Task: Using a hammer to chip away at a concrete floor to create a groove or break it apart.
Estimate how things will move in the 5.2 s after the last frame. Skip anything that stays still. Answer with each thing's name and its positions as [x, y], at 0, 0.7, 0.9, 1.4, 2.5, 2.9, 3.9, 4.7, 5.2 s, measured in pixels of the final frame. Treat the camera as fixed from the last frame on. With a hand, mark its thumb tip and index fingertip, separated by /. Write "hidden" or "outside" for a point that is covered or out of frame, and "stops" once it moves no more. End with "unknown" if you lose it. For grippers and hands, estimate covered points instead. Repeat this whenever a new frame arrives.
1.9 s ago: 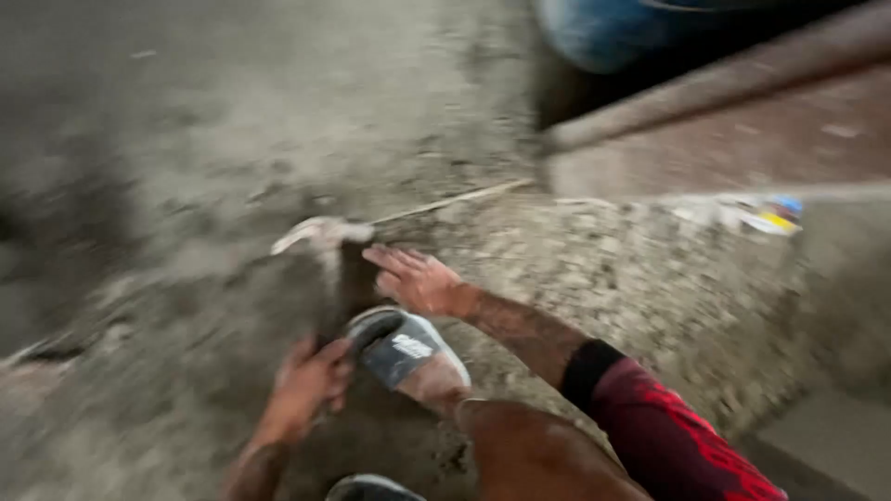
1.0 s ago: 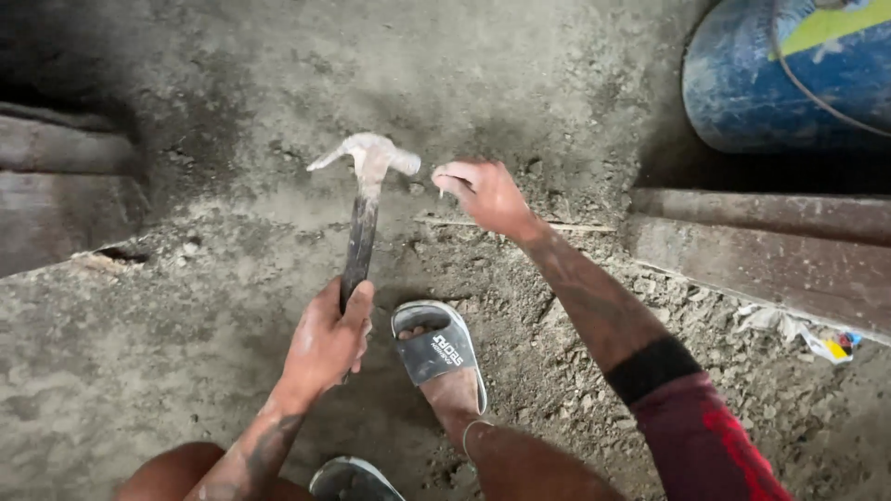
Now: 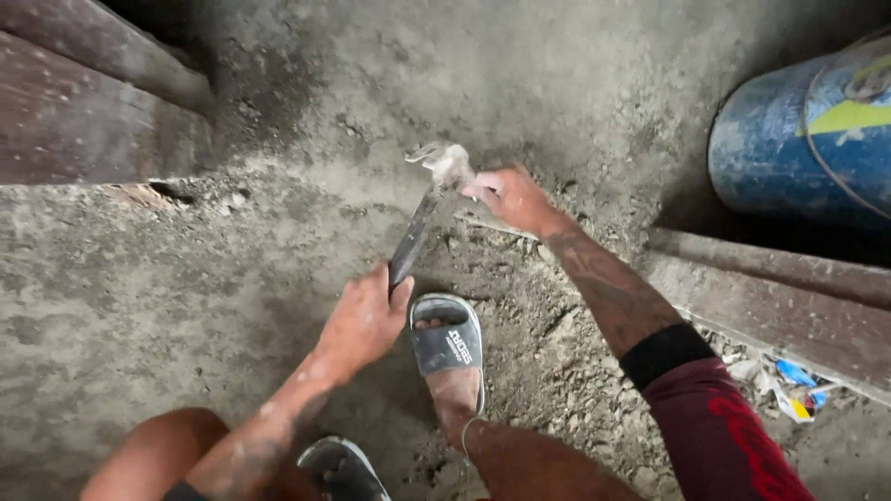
claw hammer: [422, 220] [382, 202] [393, 204] [445, 191] [478, 198] [482, 211] [442, 161] [412, 186] [444, 236]
metal nail: [473, 193] [511, 208] [526, 191] [503, 182] [520, 185] [528, 200] [495, 192] [493, 205] [496, 218]
left hand: [407, 279]/[392, 286] [387, 271]/[382, 295] [400, 275]/[394, 304] [452, 263]/[435, 284] [473, 266]/[454, 269] [474, 265]/[465, 262] [443, 235]/[422, 267] [433, 253]/[419, 281] [455, 284]/[437, 298]
right hand: [471, 194]/[470, 198] [512, 214]/[514, 227] [517, 178]/[519, 189] [496, 179]/[501, 177] [515, 182]/[510, 180] [525, 198]/[515, 200] [489, 185]/[485, 182] [484, 205]/[485, 200] [493, 213]/[486, 209]

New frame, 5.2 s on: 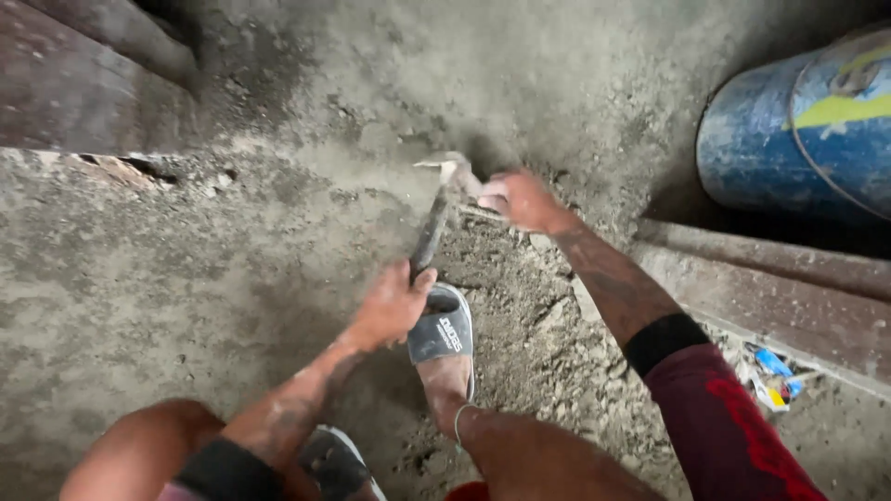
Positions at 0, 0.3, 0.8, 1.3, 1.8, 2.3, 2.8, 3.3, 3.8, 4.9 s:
claw hammer: [436, 220] [399, 171] [437, 207] [439, 257] [440, 256] [396, 228] [432, 274] [423, 269] [397, 234] [411, 248]
metal nail: [488, 205] [490, 213] [494, 229] [488, 234] [487, 243] stops
left hand: [447, 268]/[428, 284] [403, 232]/[401, 258] [423, 271]/[414, 309] [431, 323]/[418, 319] [441, 321]/[419, 338] [413, 300]/[402, 326] [432, 326]/[411, 349] [425, 323]/[417, 347] [415, 291]/[410, 354] [428, 300]/[423, 351]
right hand: [485, 200]/[477, 196] [511, 194]/[505, 198] [492, 222]/[491, 230] [491, 223]/[482, 227] [488, 239]/[477, 239] [478, 240]/[471, 237] [479, 245]/[472, 244] stops

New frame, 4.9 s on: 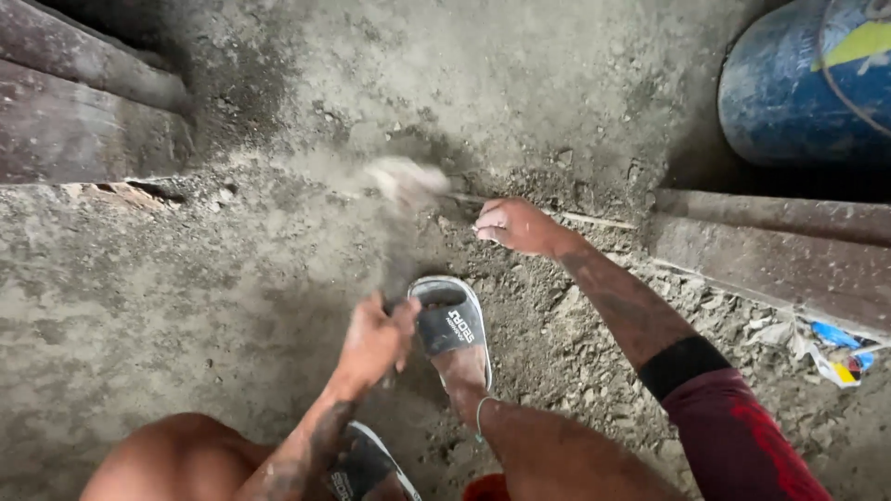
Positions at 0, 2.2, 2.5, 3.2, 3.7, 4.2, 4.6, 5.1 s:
claw hammer: [398, 244] [418, 260] [422, 261] [422, 264] [434, 269] [456, 244] [450, 225] [461, 189]
metal nail: [483, 231] hidden hidden hidden [520, 253] [501, 236] [504, 241] [509, 240]
left hand: [420, 294]/[417, 346] [436, 317]/[421, 324] [436, 312]/[416, 319] [434, 315]/[425, 323] [440, 311]/[424, 335] [444, 292]/[434, 326] [449, 287]/[425, 295] [460, 248]/[426, 244]
right hand: [480, 232]/[475, 235] [601, 293]/[590, 299] [629, 281]/[618, 279] [682, 353]/[677, 353] [525, 250]/[518, 256] [499, 236]/[495, 241] [496, 238]/[495, 238] [498, 230]/[496, 229]

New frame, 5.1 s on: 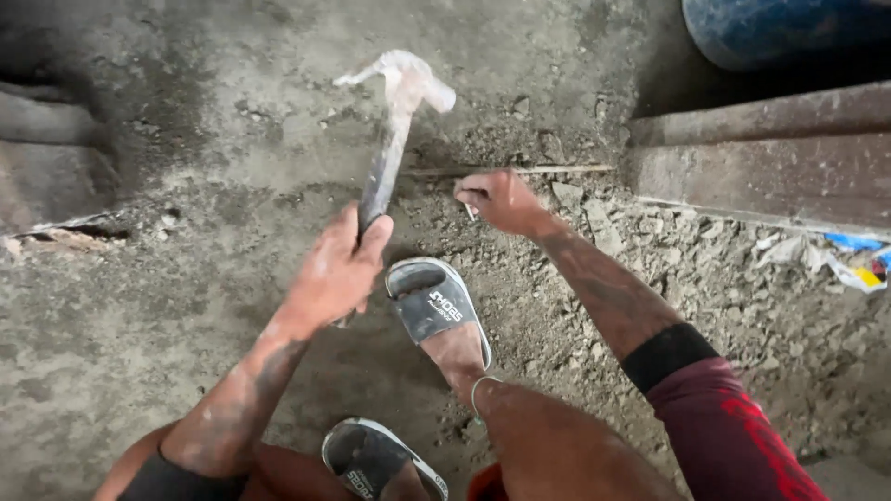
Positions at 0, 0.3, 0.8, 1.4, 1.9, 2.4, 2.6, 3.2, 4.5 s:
claw hammer: [386, 164] [409, 192] [391, 184] [408, 205] [407, 206] [394, 204] [380, 202] [398, 228] [415, 235]
metal nail: [469, 207] [465, 201] [466, 199] [471, 205] [467, 209] [464, 205] [461, 204] [465, 213] [489, 223]
left hand: [392, 228]/[368, 230] [397, 241]/[372, 244] [384, 243]/[364, 246] [392, 254]/[376, 252] [388, 253]/[374, 251] [380, 253]/[374, 262] [383, 269]/[364, 267] [391, 279]/[391, 298] [416, 290]/[407, 308]
right hand: [454, 200]/[455, 198] [459, 211]/[461, 208] [462, 211]/[463, 208] [461, 199]/[476, 212] [456, 207]/[466, 215] [455, 209]/[462, 214] [455, 204]/[457, 210] [462, 217]/[459, 217] [484, 227]/[487, 230]

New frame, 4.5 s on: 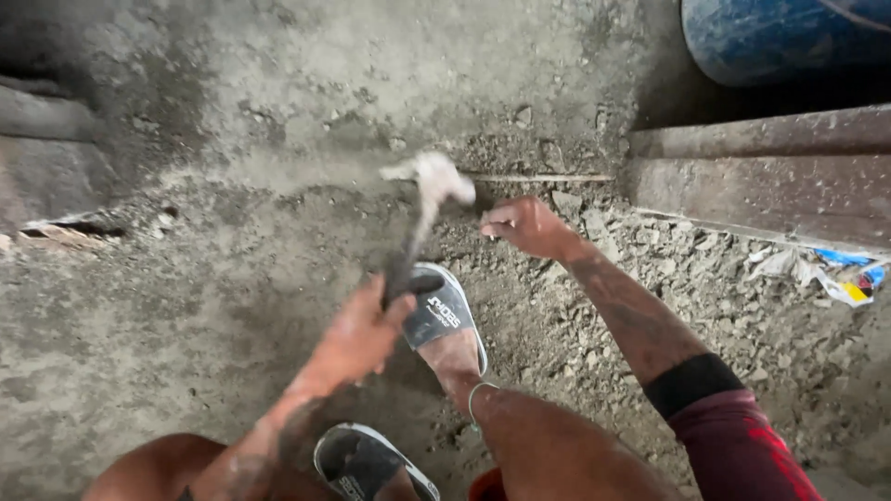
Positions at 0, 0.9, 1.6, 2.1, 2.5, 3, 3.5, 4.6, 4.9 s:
claw hammer: [415, 239] [433, 226] [432, 210] [481, 220] [480, 235] [544, 171] [595, 183] [582, 152] [554, 184]
metal nail: [489, 228] [509, 236] hidden hidden [569, 206] [542, 222] [547, 223] [522, 228] [517, 233]
left hand: [416, 295]/[406, 313] [436, 295]/[404, 283] [441, 272]/[422, 293] [470, 278]/[443, 278] [478, 281]/[447, 286] [519, 216]/[474, 223] [558, 208]/[533, 213] [531, 200]/[507, 204] [508, 217]/[483, 211]
right hand: [483, 232]/[486, 235] [503, 234]/[496, 234] [596, 246]/[603, 249] [592, 217]/[590, 238] [573, 213]/[564, 234] [545, 212]/[536, 226] [555, 217]/[545, 226] [521, 224]/[518, 229] [517, 226]/[512, 230]

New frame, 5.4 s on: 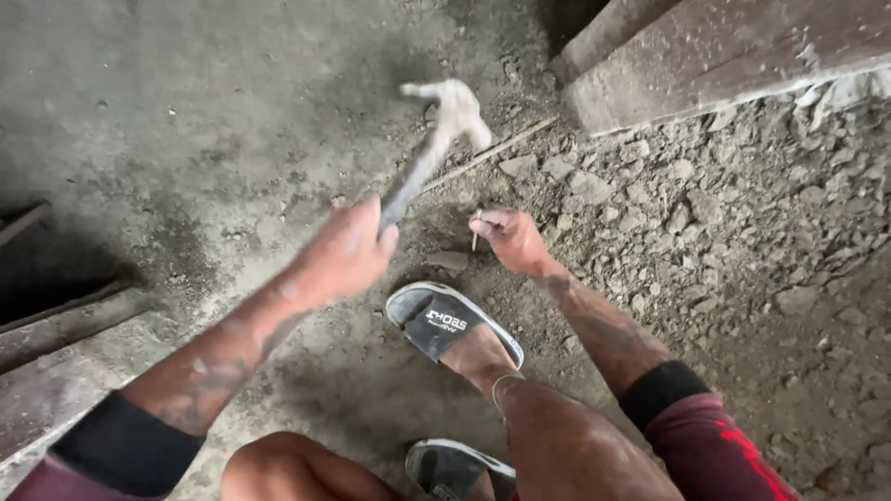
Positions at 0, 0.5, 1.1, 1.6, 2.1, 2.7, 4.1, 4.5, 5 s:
claw hammer: [420, 167] [422, 225] [405, 165] [422, 222] [422, 228] [410, 175] [371, 311] [353, 278] [336, 352]
metal nail: [476, 231] [473, 240] [470, 237] [473, 243] [474, 246] [470, 247] [460, 257] [450, 260] hidden
left hand: [397, 254]/[378, 258] [391, 269]/[372, 274] [393, 254]/[373, 259] [402, 276]/[384, 278] [401, 274]/[384, 276] [393, 278]/[375, 284] [374, 376]/[362, 359] [358, 403]/[342, 391] [362, 414]/[356, 427]
right hand: [469, 226]/[472, 228] [464, 233]/[470, 237] [462, 238]/[464, 232] [459, 239]/[462, 233] [459, 236]/[461, 232] [457, 240]/[468, 251] [454, 249]/[470, 257] [447, 265]/[459, 266] [433, 284]/[427, 280]

